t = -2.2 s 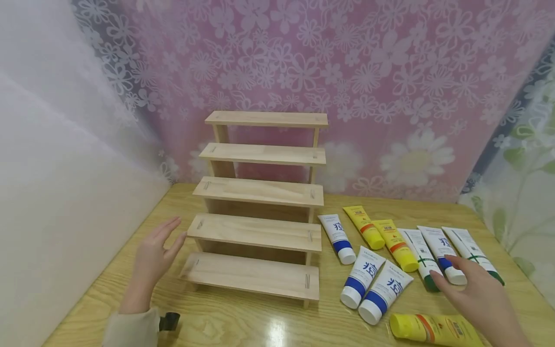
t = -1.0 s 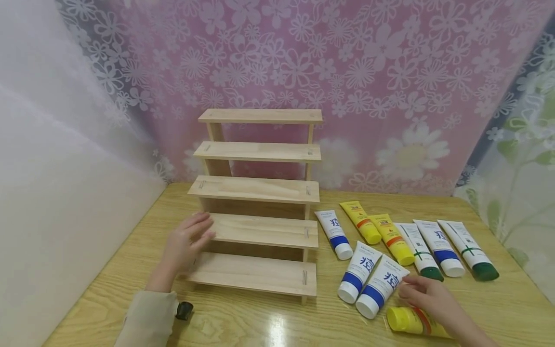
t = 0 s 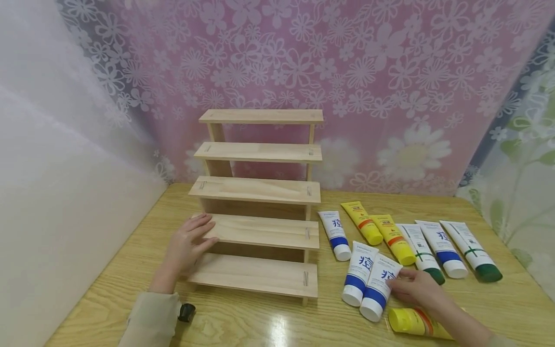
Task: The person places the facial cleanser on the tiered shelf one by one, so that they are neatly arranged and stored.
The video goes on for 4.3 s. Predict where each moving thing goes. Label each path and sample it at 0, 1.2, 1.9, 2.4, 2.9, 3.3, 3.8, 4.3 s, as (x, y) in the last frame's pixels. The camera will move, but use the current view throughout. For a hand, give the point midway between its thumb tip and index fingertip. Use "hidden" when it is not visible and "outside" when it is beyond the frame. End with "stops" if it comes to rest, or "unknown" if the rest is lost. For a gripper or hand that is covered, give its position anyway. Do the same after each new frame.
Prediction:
white and blue facial cleanser tube: (380, 288) (377, 282) (382, 256) (374, 238) (362, 213) (347, 194) (331, 162) (312, 133)
right hand: (396, 277) (386, 265) (394, 241) (388, 224) (373, 205) (358, 183) (343, 153) (324, 124)

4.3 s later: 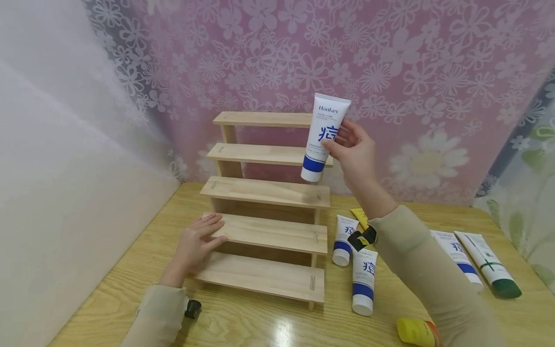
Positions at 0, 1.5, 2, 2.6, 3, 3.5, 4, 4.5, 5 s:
white and blue facial cleanser tube: (323, 137) (296, 87) (295, 86) (294, 86) (286, 84) (282, 83) stops
right hand: (336, 128) (307, 80) (305, 83) (302, 96) (294, 103) (291, 102) (289, 104) (297, 105) (317, 137)

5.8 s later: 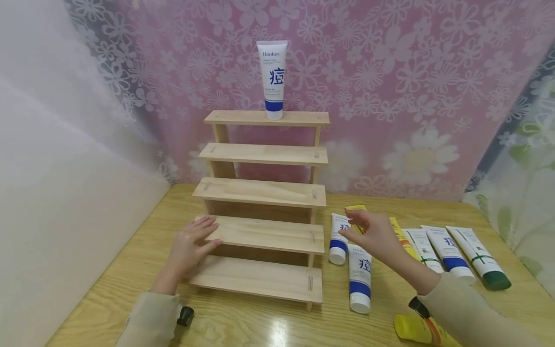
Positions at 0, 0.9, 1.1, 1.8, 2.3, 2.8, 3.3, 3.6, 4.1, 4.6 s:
white and blue facial cleanser tube: (360, 278) (360, 278) (360, 278) (364, 280) (360, 279) (363, 277) (367, 261) (367, 252) (369, 232) (354, 212)
right hand: (347, 222) (365, 267) (366, 271) (369, 276) (363, 275) (367, 274) (371, 262) (373, 252) (375, 233) (359, 212)

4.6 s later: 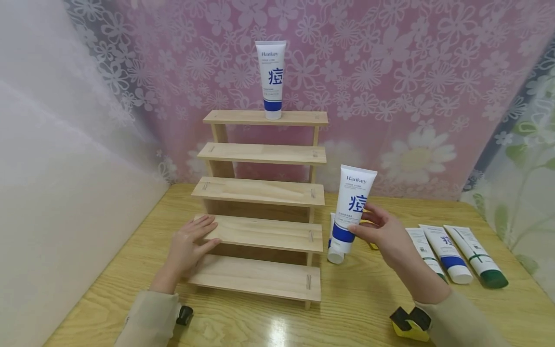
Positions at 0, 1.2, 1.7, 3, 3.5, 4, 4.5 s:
white and blue facial cleanser tube: (350, 208) (313, 166) (294, 156) (255, 128) (249, 125) (248, 124) (244, 121)
right hand: (357, 211) (320, 175) (301, 163) (265, 135) (260, 133) stops

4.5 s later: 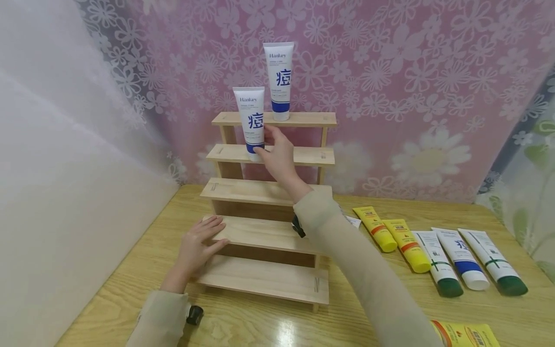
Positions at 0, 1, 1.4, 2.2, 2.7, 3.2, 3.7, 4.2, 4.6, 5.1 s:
white and blue facial cleanser tube: (353, 225) (353, 225) (353, 225) (353, 225) (353, 225) (353, 225) (353, 225) (353, 225) (349, 237) (344, 236)
right hand: (264, 136) (259, 135) (267, 148) (311, 188) (338, 209) (352, 224) (358, 230) (359, 234) (357, 240) (351, 234)

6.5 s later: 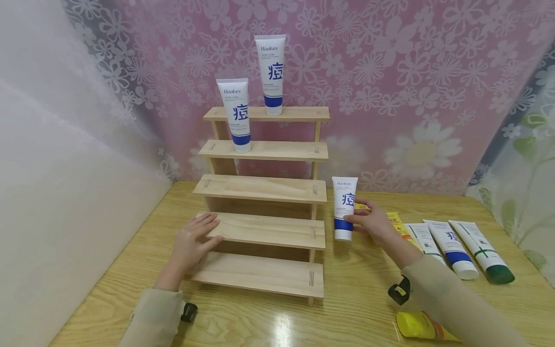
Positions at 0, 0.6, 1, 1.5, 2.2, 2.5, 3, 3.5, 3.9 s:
white and blue facial cleanser tube: (344, 207) (349, 194) (350, 187) (348, 178) (345, 168) (339, 158) (329, 141) (323, 125) (314, 120)
right hand: (354, 207) (361, 194) (360, 187) (359, 181) (355, 171) (350, 162) (340, 146) (332, 132) (324, 126)

